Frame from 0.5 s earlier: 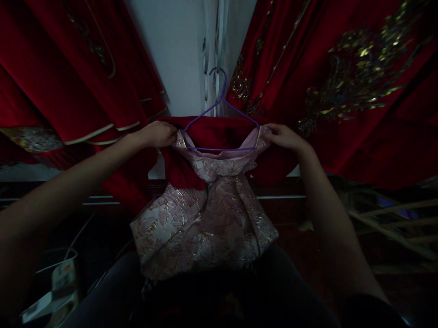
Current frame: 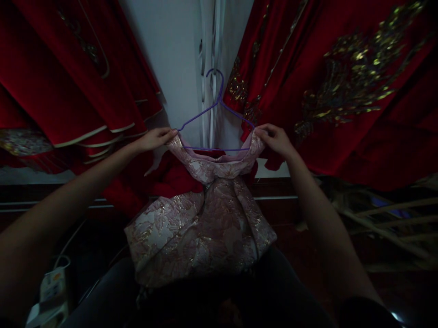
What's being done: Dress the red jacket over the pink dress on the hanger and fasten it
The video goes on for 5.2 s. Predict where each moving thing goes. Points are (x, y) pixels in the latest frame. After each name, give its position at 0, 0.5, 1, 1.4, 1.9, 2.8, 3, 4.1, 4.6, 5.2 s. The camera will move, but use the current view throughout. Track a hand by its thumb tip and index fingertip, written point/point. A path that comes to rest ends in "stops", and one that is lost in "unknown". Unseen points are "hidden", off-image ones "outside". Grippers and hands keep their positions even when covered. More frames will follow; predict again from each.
pink brocade dress: (207, 215) (207, 216) (208, 217) (207, 221) (207, 225) stops
left hand: (179, 134)/(177, 142) (175, 132)/(176, 132) (167, 146)/(168, 148) (211, 158)/(210, 159) (224, 172)/(221, 170) (211, 167)/(208, 165) stops
right hand: (257, 132)/(255, 131) (262, 131)/(261, 132) (270, 150)/(270, 152) (261, 157)/(259, 158) (260, 156)/(260, 157) (272, 151)/(271, 153) stops

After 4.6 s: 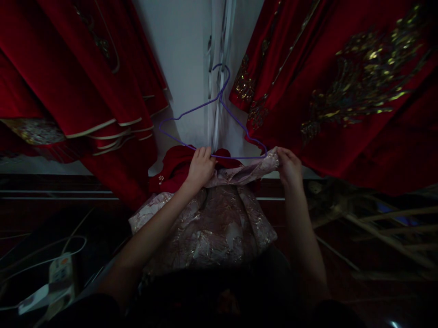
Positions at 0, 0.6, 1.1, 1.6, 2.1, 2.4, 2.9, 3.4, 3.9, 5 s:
pink brocade dress: (208, 220) (208, 220) (208, 221) (208, 220) (209, 220) (209, 219) (209, 214) (209, 210) stops
left hand: (217, 162)/(213, 162) (215, 162)/(211, 161) (220, 164)/(214, 164) (215, 162)/(210, 162) (221, 164)/(215, 162) (227, 164)/(222, 162) (229, 153)/(227, 154) (164, 135)/(166, 144) (187, 120)/(187, 126) (160, 156)/(159, 158)
right hand: (278, 147)/(276, 148) (278, 150)/(277, 150) (277, 148)/(275, 148) (279, 148)/(278, 149) (274, 141)/(272, 140) (264, 132)/(262, 132) (258, 121)/(257, 126) (260, 120)/(259, 125) (259, 121)/(258, 126) (257, 122)/(256, 128)

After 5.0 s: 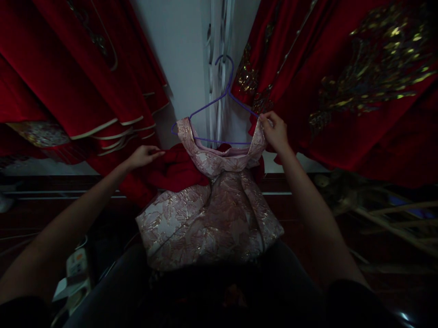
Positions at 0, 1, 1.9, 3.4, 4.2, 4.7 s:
red jacket: (174, 169) (194, 147) (197, 143) (217, 132) (219, 135) (221, 132)
pink brocade dress: (215, 207) (213, 210) (211, 226) stops
left hand: (164, 155)/(162, 156) (206, 112)/(200, 118) (208, 112)/(204, 115) (203, 123)/(200, 114) (204, 120)/(203, 116) (199, 111)/(201, 112)
right hand: (262, 115)/(260, 122) (262, 111)/(262, 127) (226, 139)/(229, 135) (267, 140)/(267, 133) (232, 143)/(237, 142) (243, 152)/(247, 151)

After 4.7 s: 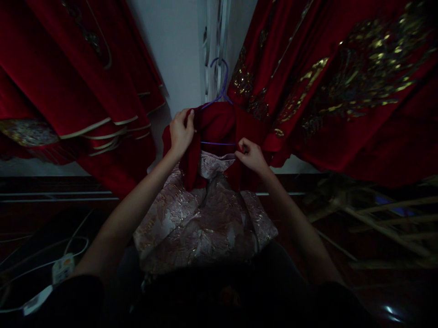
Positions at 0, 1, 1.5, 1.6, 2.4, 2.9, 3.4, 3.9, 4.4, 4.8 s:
red jacket: (216, 133) (214, 139) stops
left hand: (195, 113)/(197, 113) (227, 145)/(220, 144) (223, 147)/(220, 147) (224, 148)/(217, 146) (226, 150)/(222, 146) (225, 150)/(224, 146) (227, 149)/(225, 148) (227, 148)/(225, 148) (227, 146)/(229, 147) (224, 162)/(221, 147)
right hand: (238, 153)/(242, 152) (225, 154)/(229, 149) (226, 149)/(230, 141) (227, 150)/(230, 142) (227, 145)/(228, 140) (228, 147)/(229, 140) (227, 149)/(229, 141) (227, 147)/(230, 140) (229, 146)/(231, 140) (228, 163)/(231, 152)

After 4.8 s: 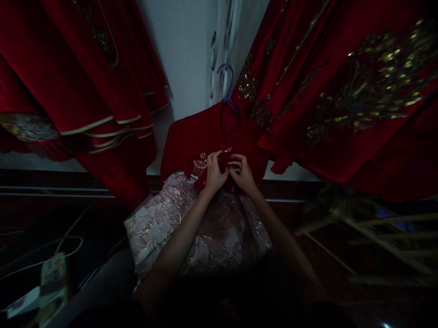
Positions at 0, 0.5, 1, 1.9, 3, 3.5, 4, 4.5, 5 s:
left hand: (225, 167)/(223, 151) (213, 158)/(211, 163) (229, 169)/(228, 162) (207, 165)/(203, 159) (206, 161)/(203, 158) (204, 162)/(203, 160) (204, 163)/(203, 160) (206, 176)/(203, 172) (205, 184)/(209, 175)
right hand: (229, 168)/(233, 157) (229, 178)/(233, 161) (253, 157)/(255, 156) (228, 179)/(232, 171) (209, 159)/(210, 156) (208, 160)/(207, 158) (209, 158)/(208, 156) (226, 178)/(224, 175) (230, 186)/(226, 178)

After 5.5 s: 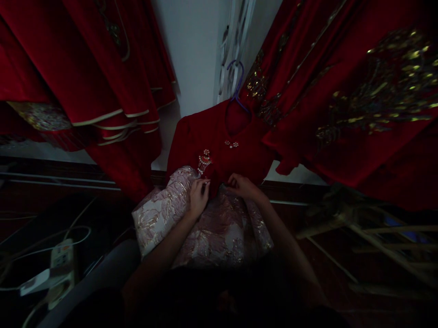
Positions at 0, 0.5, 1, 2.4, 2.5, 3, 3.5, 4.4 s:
left hand: (209, 184)/(211, 180) (215, 188)/(213, 180) (214, 186)/(212, 182) (211, 183)/(207, 177) (211, 183)/(206, 179) (215, 187)/(213, 181) (215, 186)/(213, 182) (218, 186)/(218, 186)
right hand: (228, 188)/(229, 183) (220, 185)/(219, 180) (217, 183)/(216, 180) (225, 175)/(222, 171) (236, 169)/(233, 166) (219, 184)/(218, 178) (220, 184)/(219, 182) (223, 189)/(225, 184)

